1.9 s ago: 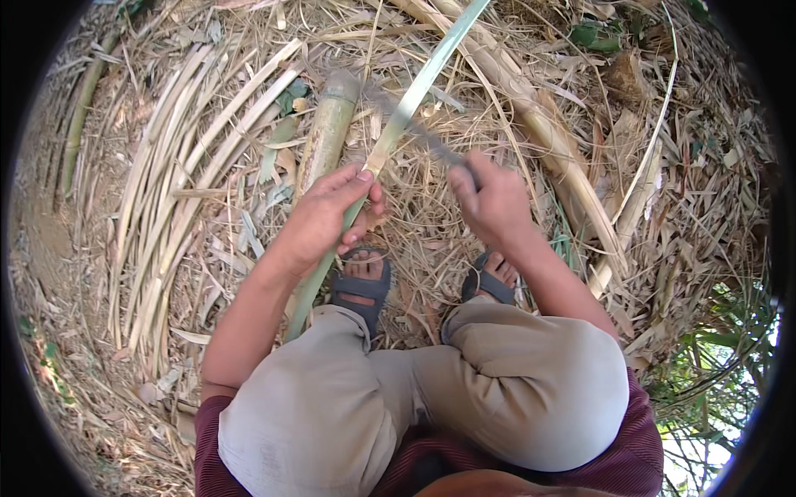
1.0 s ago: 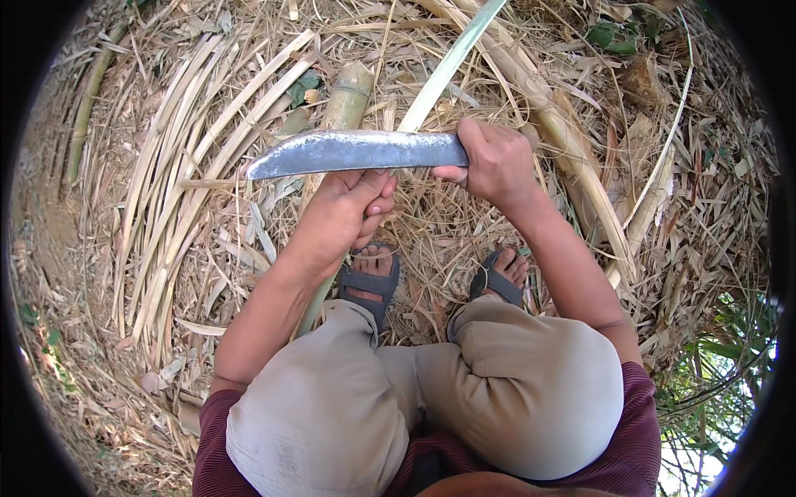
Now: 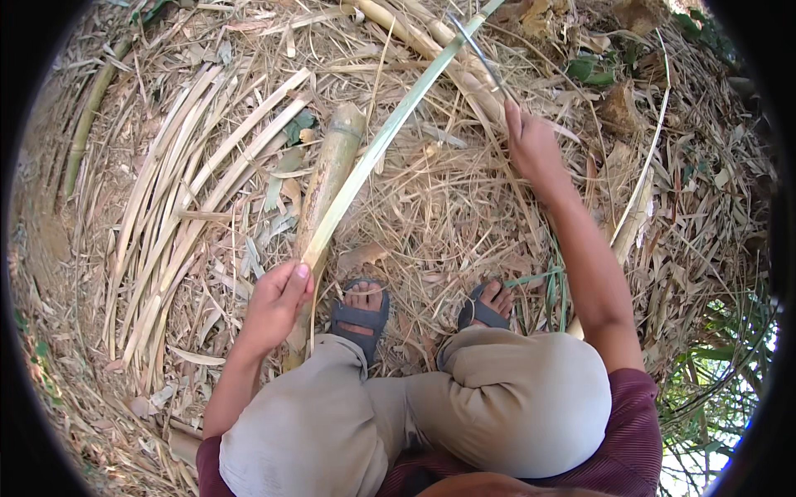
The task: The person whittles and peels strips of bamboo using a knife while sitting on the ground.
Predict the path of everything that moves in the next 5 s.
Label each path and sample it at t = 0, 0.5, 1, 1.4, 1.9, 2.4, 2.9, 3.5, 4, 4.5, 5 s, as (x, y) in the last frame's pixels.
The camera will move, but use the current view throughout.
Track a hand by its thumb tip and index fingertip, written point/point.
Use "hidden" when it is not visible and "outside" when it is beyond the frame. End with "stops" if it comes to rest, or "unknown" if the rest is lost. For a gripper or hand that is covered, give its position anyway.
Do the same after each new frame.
machete knife: (486, 62) (381, 211) (367, 206) (339, 221) (343, 212) (480, 99) (357, 203) (339, 226) (352, 224) (527, 101) (348, 222)
long thin bamboo strip: (371, 159) (380, 157) (383, 158) (386, 170) (388, 165) (381, 169) (390, 165) (396, 164) (406, 163) (384, 158) (395, 158)
left hand: (310, 261)/(311, 285) (334, 235)/(317, 229) (356, 216)/(358, 229) (353, 234)/(353, 239) (356, 230)/(351, 236) (348, 234)/(346, 251) (358, 235)/(353, 254) (363, 236)/(367, 258) (375, 230)/(376, 250) (352, 233)/(355, 263) (360, 239)/(361, 268)
right hand: (488, 107)/(497, 127) (402, 230)/(433, 230) (396, 233)/(429, 226) (381, 235)/(412, 226) (379, 239)/(416, 223) (493, 146)/(506, 159) (391, 226)/(425, 217) (380, 252)/(412, 235) (391, 244)/(430, 220) (520, 141)/(526, 151) (391, 245)/(432, 221)

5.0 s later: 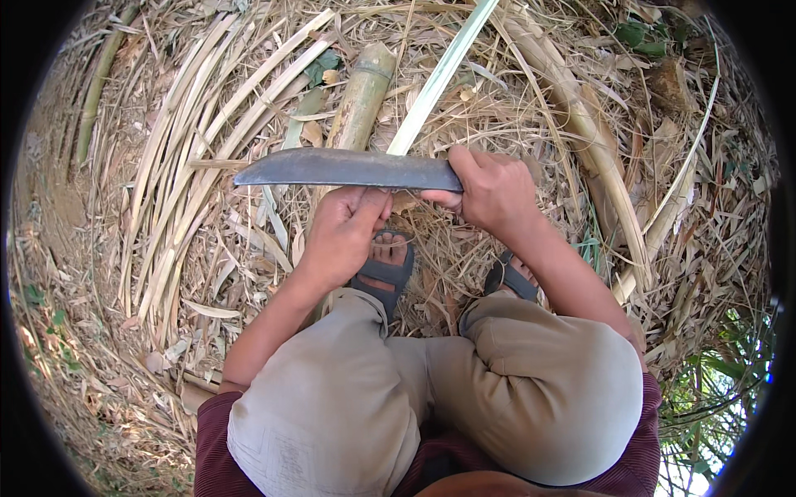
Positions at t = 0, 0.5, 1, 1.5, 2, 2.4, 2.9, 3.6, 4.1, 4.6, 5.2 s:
machete knife: (371, 169) (560, 58) (355, 187) (552, 59) (380, 179) (377, 178) (450, 87) (457, 75) (391, 120) (445, 74) outside
long thin bamboo strip: (427, 99) (414, 100) (401, 97) (388, 91) (393, 93) (412, 104) (413, 96) (407, 109) (406, 87) (381, 93) (385, 64)
left hand: (383, 188)/(384, 221) (363, 190)/(375, 220) (359, 204)/(359, 230) (341, 158)/(358, 187) (364, 175)/(366, 189) (371, 187)/(370, 197) (374, 186)/(377, 198) (364, 201)/(366, 211) (343, 209)/(346, 218) (287, 253)/(294, 265) (279, 263)/(283, 280)
right hand: (418, 197)/(465, 173) (560, 115)/(556, 153) (408, 203)/(449, 182) (564, 102)/(541, 138) (417, 206)/(453, 197) (418, 199)/(460, 178) (475, 149)/(496, 160) (475, 119)/(504, 137) (444, 134)/(479, 128) (509, 68)/(536, 72) (572, 30)/(581, 59)

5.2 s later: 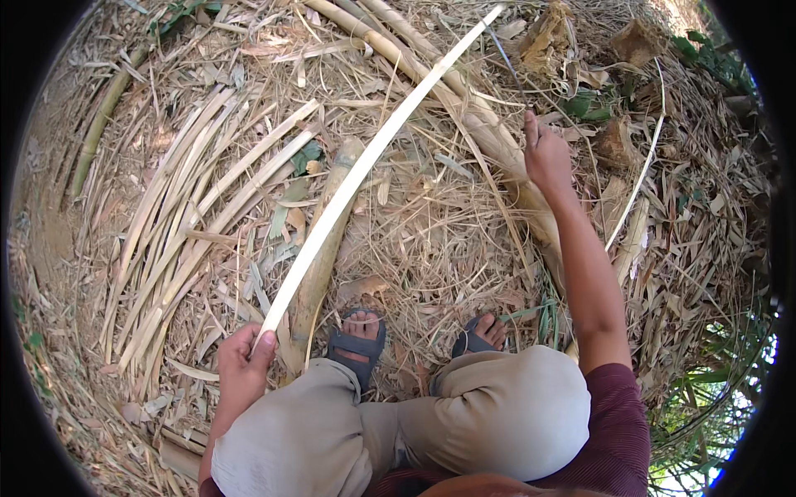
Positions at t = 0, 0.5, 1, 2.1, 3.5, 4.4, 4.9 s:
machete knife: (514, 77) (352, 266) (348, 260) (399, 157) (431, 132) (345, 242) (391, 172)
long thin bamboo strip: (363, 164) (386, 168) (382, 170) (356, 193) (371, 201) (355, 221) (355, 210)
left hand: (272, 332)/(275, 347) (311, 301)/(311, 310) (320, 297)/(321, 305) (280, 318)/(278, 314) (368, 206)/(380, 207) (335, 258)/(340, 283) (345, 242)/(347, 268)
right hand: (522, 118)/(532, 142) (376, 286)/(410, 262) (391, 254)/(423, 247) (440, 168)/(467, 171) (386, 168)/(413, 173) (378, 270)/(409, 259) (417, 216)/(454, 210)

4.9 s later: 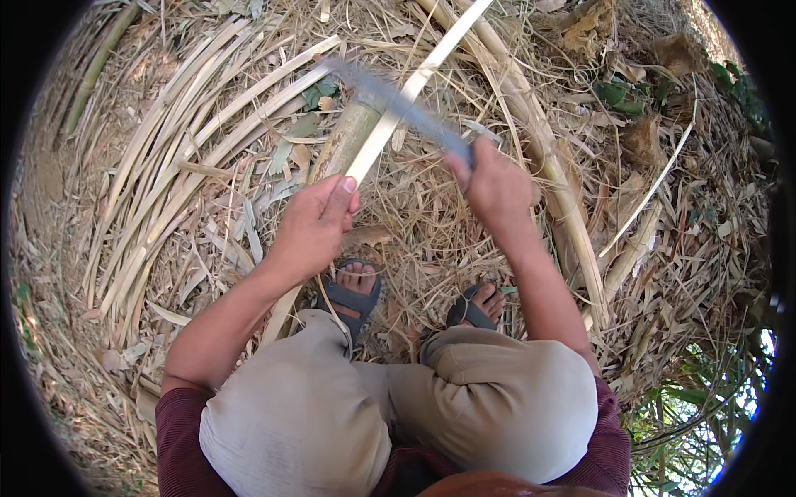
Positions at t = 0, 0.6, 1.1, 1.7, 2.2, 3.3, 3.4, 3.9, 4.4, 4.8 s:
machete knife: (414, 116) (426, 122) (427, 143) (428, 127) (416, 155) (423, 140) (393, 199) (412, 161) (411, 146) (454, 173)
long thin bamboo strip: (371, 149) (388, 158) (387, 163) (383, 158) (384, 168) (387, 168) (394, 161) (392, 171) (378, 164) (345, 156)
left hand: (355, 183)/(352, 213) (359, 199)/(356, 228) (353, 205)/(349, 232) (349, 205)/(346, 232) (353, 209)/(351, 233) (357, 211)/(347, 242) (358, 210)/(348, 240) (357, 217)/(347, 247) (333, 224)/(324, 256) (291, 211)/(270, 194)
right hand: (436, 166)/(475, 167) (442, 163)/(476, 164) (441, 175)/(476, 170) (431, 169)/(469, 170) (437, 183)/(468, 182) (436, 185)/(468, 185) (442, 186)/(471, 185) (444, 182)/(473, 182) (444, 176)/(467, 188) (455, 205)/(450, 235)

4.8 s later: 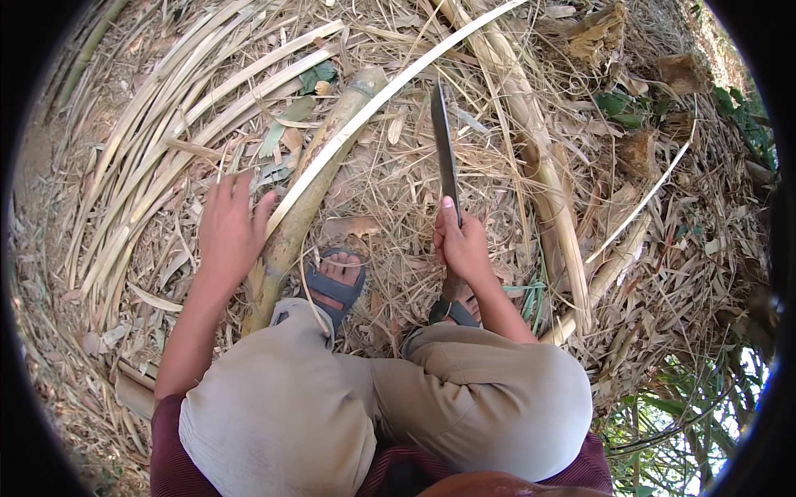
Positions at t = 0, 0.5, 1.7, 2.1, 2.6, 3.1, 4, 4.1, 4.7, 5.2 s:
machete knife: (446, 168) (440, 139) (430, 117) (385, 150) (415, 134) (451, 120) (467, 120) (405, 136) (421, 133) (415, 130)
long thin bamboo strip: (336, 143) (342, 130) (356, 149) (358, 168) (368, 154) (380, 151) (378, 152) (388, 149) (387, 153) (380, 149)
left hand: (277, 197)/(256, 178) (318, 158)/(308, 169) (328, 181)/(322, 215) (336, 182)/(330, 218) (338, 180)/(334, 217) (343, 188)/(331, 213) (341, 200)/(333, 220) (346, 198)/(340, 221) (337, 213)/(331, 236) (329, 214)/(325, 239)
right hand: (445, 201)/(438, 230) (449, 169)/(434, 177) (439, 153)/(439, 185) (424, 174)/(428, 205) (420, 172)/(422, 205) (446, 161)/(443, 199) (457, 169)/(458, 182) (437, 189)/(440, 183) (431, 174)/(456, 172) (445, 167)/(466, 170)

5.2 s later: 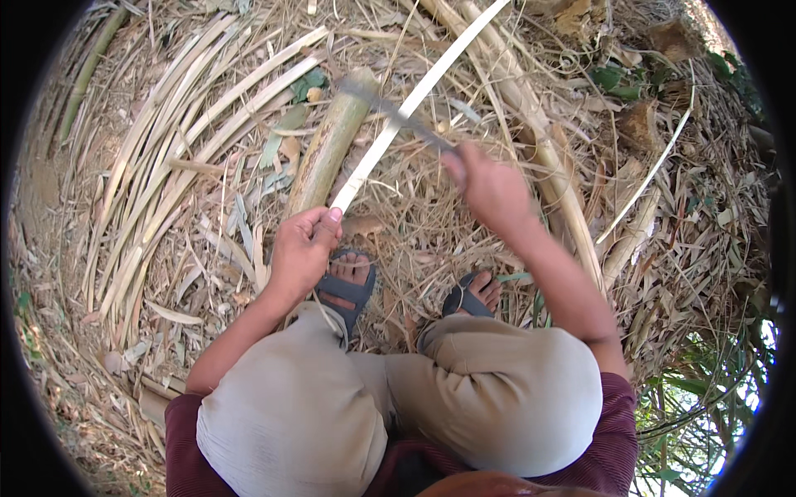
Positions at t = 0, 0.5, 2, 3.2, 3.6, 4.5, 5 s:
machete knife: (413, 125) (380, 165) (562, 48) (421, 158) (453, 153) (480, 167) (392, 176)
long thin bamboo strip: (379, 147) (391, 133) (269, 31) (451, 164) (441, 185) (470, 164) (127, 53)
left hand: (335, 214)/(332, 239) (323, 218)/(320, 238) (207, 167)/(213, 201) (384, 217)/(363, 253) (386, 233)/(365, 261) (457, 171)/(441, 198) (74, 154)/(87, 169)
right hand: (445, 159)/(467, 160) (421, 183)/(445, 172) (562, 100)/(540, 112) (449, 200)/(475, 196) (481, 194)/(496, 200) (501, 214)/(508, 185) (446, 219)/(439, 183)

